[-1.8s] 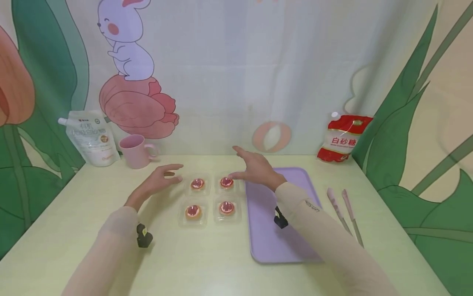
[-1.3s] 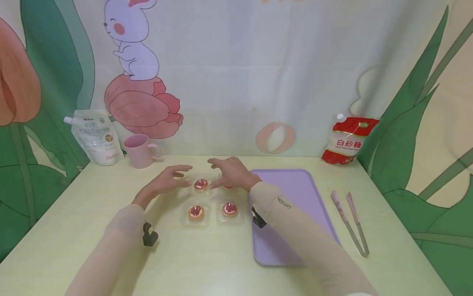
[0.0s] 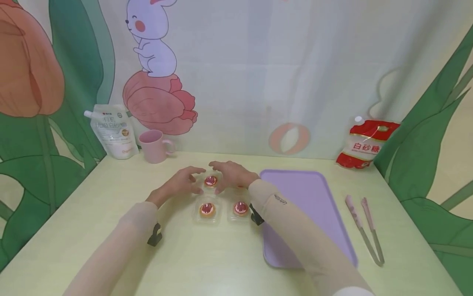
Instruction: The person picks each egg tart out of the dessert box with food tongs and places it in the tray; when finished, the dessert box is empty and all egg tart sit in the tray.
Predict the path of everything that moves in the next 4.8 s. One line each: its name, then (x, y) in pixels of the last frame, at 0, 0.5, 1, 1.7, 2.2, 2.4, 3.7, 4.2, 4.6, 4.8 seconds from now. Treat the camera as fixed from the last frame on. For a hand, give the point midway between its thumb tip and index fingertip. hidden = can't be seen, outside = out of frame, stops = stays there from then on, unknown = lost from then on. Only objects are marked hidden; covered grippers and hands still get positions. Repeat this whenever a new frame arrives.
clear plastic dome lid: (211, 180) (211, 180) (211, 180) (211, 180) (211, 181) (211, 180) (205, 159) (210, 155) (210, 153) (210, 150)
left hand: (207, 178) (208, 179) (208, 179) (209, 178) (209, 179) (208, 180) (201, 156) (206, 147) (203, 144) (202, 144)
right hand: (214, 176) (215, 177) (214, 178) (214, 178) (214, 178) (213, 178) (210, 158) (217, 151) (218, 145) (219, 145)

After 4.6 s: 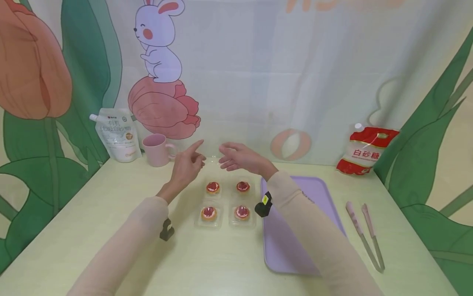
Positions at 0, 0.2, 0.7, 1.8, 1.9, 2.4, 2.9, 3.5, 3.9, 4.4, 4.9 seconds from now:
clear plastic dome lid: (212, 156) (212, 154) (213, 152) (215, 163) (215, 164) stops
left hand: (206, 148) (205, 148) (206, 147) (209, 159) (209, 160) (208, 164) (209, 164) (205, 160) (207, 155) (236, 176) (240, 184)
right hand: (221, 149) (222, 149) (224, 147) (225, 160) (225, 161) (225, 163) (226, 164) (231, 162) (240, 159) (253, 171) (250, 181)

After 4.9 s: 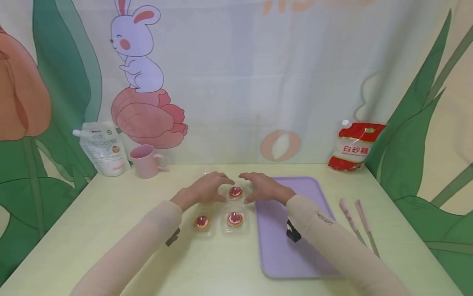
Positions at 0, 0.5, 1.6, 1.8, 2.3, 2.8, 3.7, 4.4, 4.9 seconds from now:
clear plastic dome lid: (235, 192) (235, 192) (235, 191) (236, 190) (235, 190) (236, 190) (235, 183) (233, 168) (230, 170)
left hand: (231, 189) (232, 189) (234, 189) (235, 189) (235, 188) (235, 188) (231, 185) (230, 163) (227, 157)
right hand: (242, 186) (239, 187) (238, 188) (238, 188) (238, 187) (238, 187) (237, 180) (239, 165) (238, 161)

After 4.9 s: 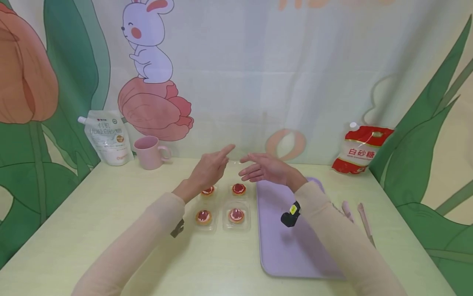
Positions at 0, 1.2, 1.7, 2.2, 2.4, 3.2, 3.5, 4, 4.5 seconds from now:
clear plastic dome lid: (234, 166) (238, 153) (240, 156) (240, 162) (240, 164) (240, 168) stops
left hand: (232, 153) (229, 146) (233, 152) (233, 158) (234, 160) (234, 163) (232, 162) (227, 158) (208, 187)
right hand: (243, 158) (248, 149) (250, 153) (249, 159) (250, 161) (252, 164) (254, 164) (248, 157) (229, 171)

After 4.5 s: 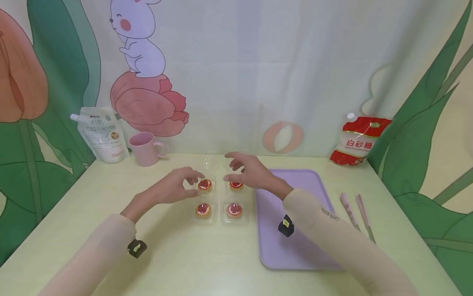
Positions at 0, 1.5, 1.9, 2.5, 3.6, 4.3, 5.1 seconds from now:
left hand: (205, 183) (196, 207) (195, 210) (197, 209) stops
right hand: (226, 166) (203, 207) (201, 209) (203, 211) (204, 208) stops

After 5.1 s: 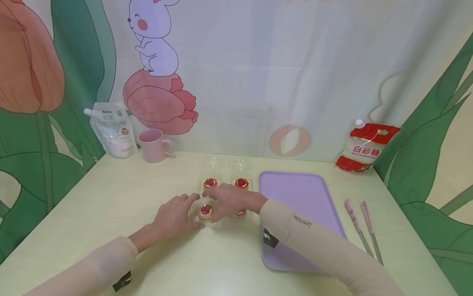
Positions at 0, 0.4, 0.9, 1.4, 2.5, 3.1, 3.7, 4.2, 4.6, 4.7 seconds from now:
clear plastic dome lid: (205, 209) (204, 205) (204, 188) (200, 180) (193, 169) (186, 168) (180, 177) (179, 182) (176, 184) (175, 184)
left hand: (205, 206) (203, 206) (195, 178) (197, 163) (190, 160) (181, 162) (176, 171) (175, 175) (172, 177) (171, 178)
right hand: (209, 204) (207, 201) (208, 184) (212, 169) (207, 163) (197, 167) (192, 173) (190, 179) (187, 180) (186, 181)

